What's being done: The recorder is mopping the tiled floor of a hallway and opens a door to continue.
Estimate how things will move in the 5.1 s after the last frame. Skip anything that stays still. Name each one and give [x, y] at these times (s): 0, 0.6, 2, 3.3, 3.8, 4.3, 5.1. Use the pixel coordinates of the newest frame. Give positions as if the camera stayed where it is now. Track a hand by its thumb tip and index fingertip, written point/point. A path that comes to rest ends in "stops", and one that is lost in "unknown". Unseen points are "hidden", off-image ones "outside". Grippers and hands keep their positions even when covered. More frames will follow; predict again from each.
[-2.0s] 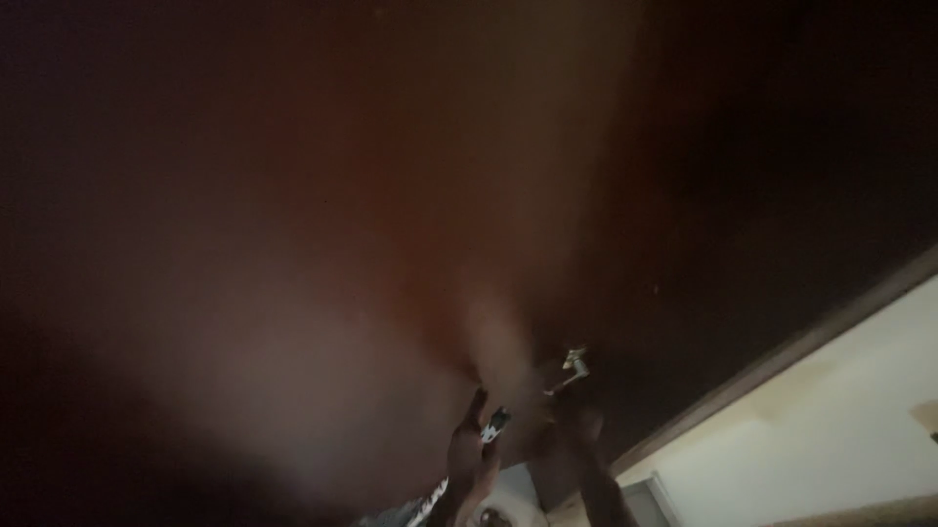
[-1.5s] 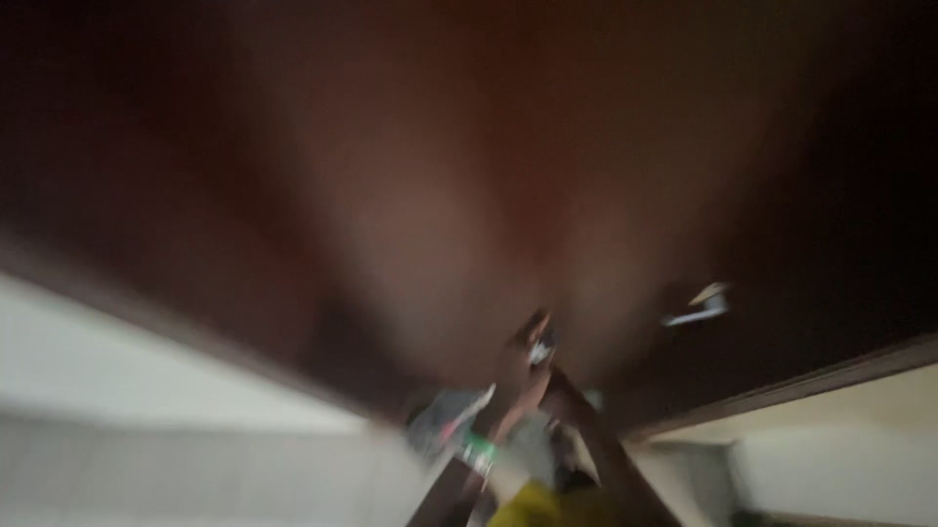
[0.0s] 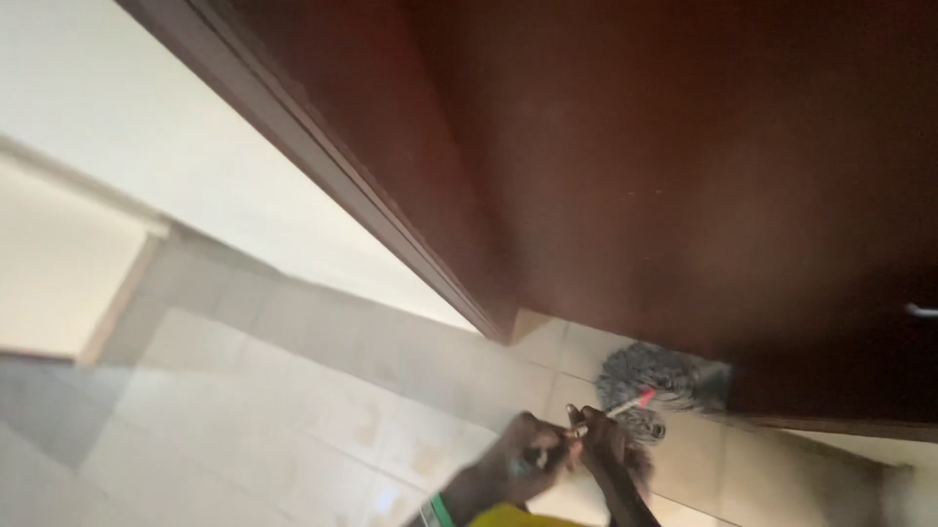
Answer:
grey string mop with patterned handle: [642, 397] [556, 416] outside outside outside outside outside
left hand: [573, 463]/[558, 471] [480, 419]/[490, 440] outside outside outside outside outside
right hand: [556, 439]/[566, 449] [494, 430]/[499, 426] outside outside outside outside outside

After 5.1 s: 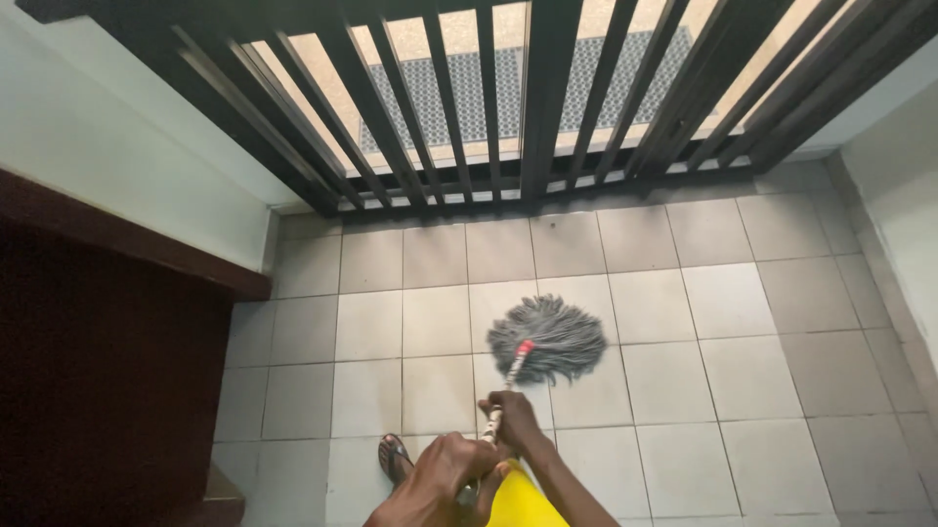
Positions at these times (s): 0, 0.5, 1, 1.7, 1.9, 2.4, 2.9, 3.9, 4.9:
grey string mop with patterned handle: [528, 350] [484, 397] [574, 379] [457, 389] [517, 379] [702, 416] [582, 383] [718, 383] [635, 356]
left hand: [499, 470]/[495, 476] [477, 490]/[478, 506] [495, 487]/[484, 505] [428, 477]/[434, 474] [458, 475]/[466, 470] [607, 477]/[610, 482] [587, 477]/[588, 484] [645, 457]/[655, 456] [727, 524]/[684, 518]
right hand: [481, 403]/[491, 411] [462, 423]/[467, 428] [516, 411]/[526, 415] [434, 428]/[437, 419] [472, 415]/[480, 413] [592, 422]/[593, 420] [529, 398]/[534, 404] [611, 389]/[626, 406] [606, 394]/[611, 397]

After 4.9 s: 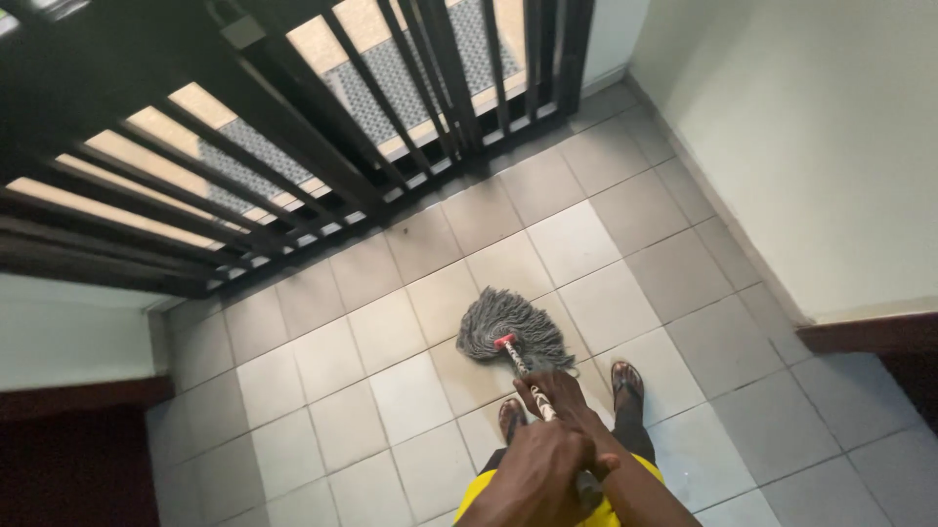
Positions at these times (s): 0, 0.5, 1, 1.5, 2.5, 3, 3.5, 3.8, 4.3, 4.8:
grey string mop with patterned handle: [509, 343] [644, 344] [812, 526] [883, 467] outside outside outside outside [754, 477] [880, 454]
left hand: [605, 469]/[572, 482] [628, 523]/outside [806, 511]/outside outside outside outside outside outside outside outside
right hand: [514, 384]/[523, 383] [589, 406]/[595, 405] [672, 444]/[678, 449] [733, 413]/[731, 411] [744, 526]/[720, 515] outside outside outside [683, 500]/[696, 503] [785, 502]/[782, 486]

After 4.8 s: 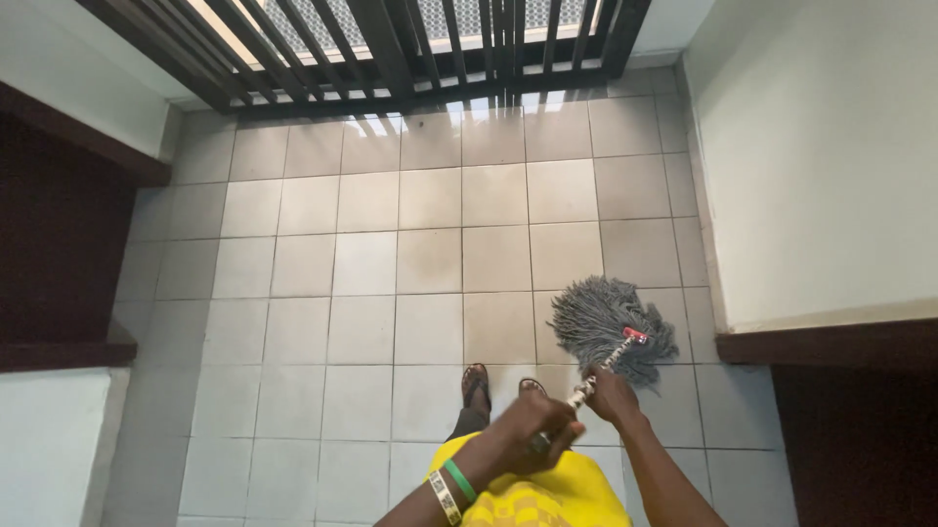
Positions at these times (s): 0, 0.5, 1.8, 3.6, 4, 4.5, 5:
grey string mop with patterned handle: [627, 338] [531, 324] [601, 275] [432, 250] [345, 181] [267, 134] [258, 130]
left hand: [579, 431]/[556, 442] [617, 428]/[590, 438] [683, 348]/[682, 342] [572, 299]/[563, 294] [411, 216]/[407, 211] [278, 121]/[273, 93] [208, 77]/[219, 85]
right hand: [578, 385]/[584, 376] [531, 365]/[529, 357] [674, 340]/[681, 336] [595, 286]/[598, 276] [381, 202]/[378, 189] [331, 175]/[325, 166] [312, 172]/[321, 172]

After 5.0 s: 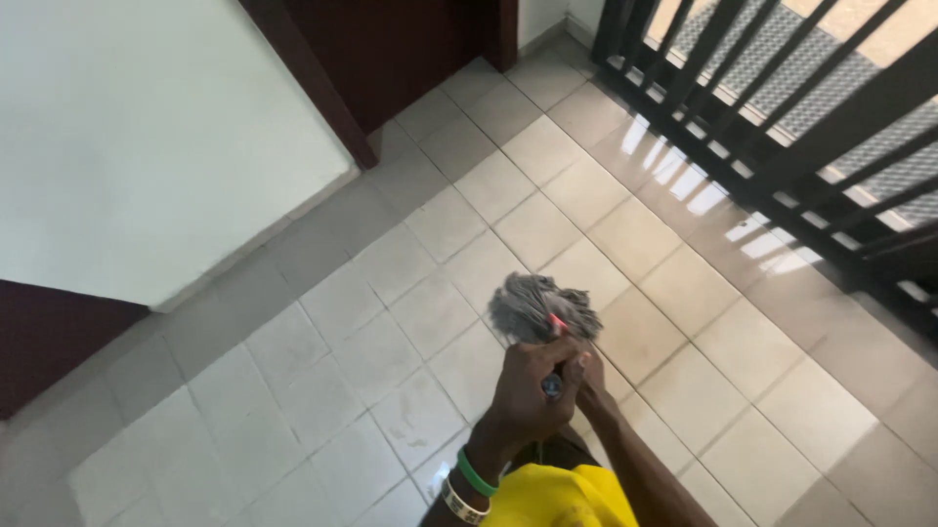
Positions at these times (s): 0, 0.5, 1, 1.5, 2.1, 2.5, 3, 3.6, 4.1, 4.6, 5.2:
grey string mop with patterned handle: [553, 319] [582, 316] [507, 188] [575, 206] [439, 85] [442, 89] [428, 51] [316, 50] [349, 36] [279, 38] [299, 38]
left hand: [592, 355]/[589, 357] [563, 310]/[557, 328] [532, 210]/[538, 211] [496, 139]/[491, 179] [433, 62]/[419, 81] [365, 37]/[366, 65] [360, 21]/[355, 29] [361, 28]/[354, 50] [345, 19]/[336, 41] outside/[258, 1] [232, 0]/[243, 18]
right hand: [547, 350]/[553, 345] [556, 344]/[560, 348] [521, 249]/[523, 250] [523, 243]/[527, 245] [438, 143]/[444, 149] [422, 150]/[424, 149] [419, 119]/[426, 132] [353, 113]/[344, 104] [386, 113]/[392, 114] [308, 121]/[320, 125] [309, 118]/[315, 118]

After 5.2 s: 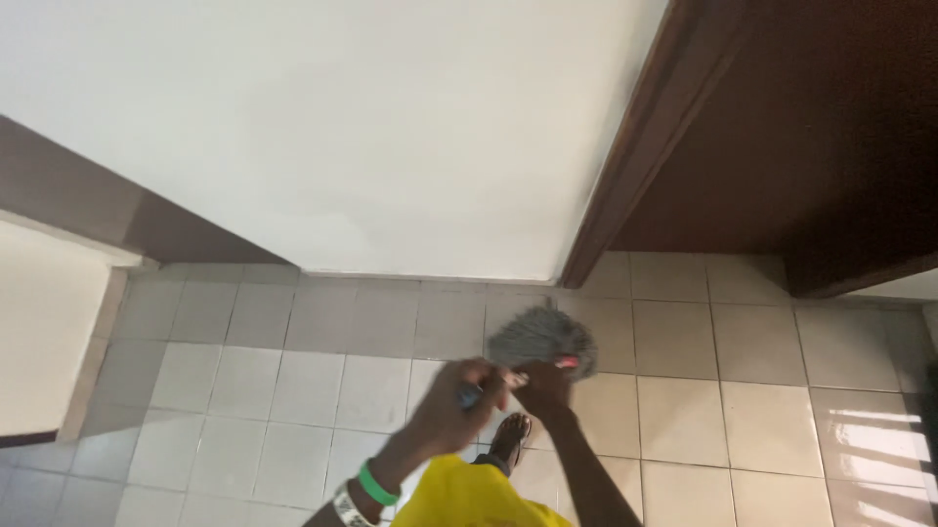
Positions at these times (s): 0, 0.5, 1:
grey string mop with patterned handle: [560, 356] [590, 385] [592, 376]
left hand: [504, 382]/[498, 406] [590, 473]/[560, 489] outside
right hand: [503, 383]/[511, 376] [535, 430]/[542, 409] [550, 456]/[548, 458]

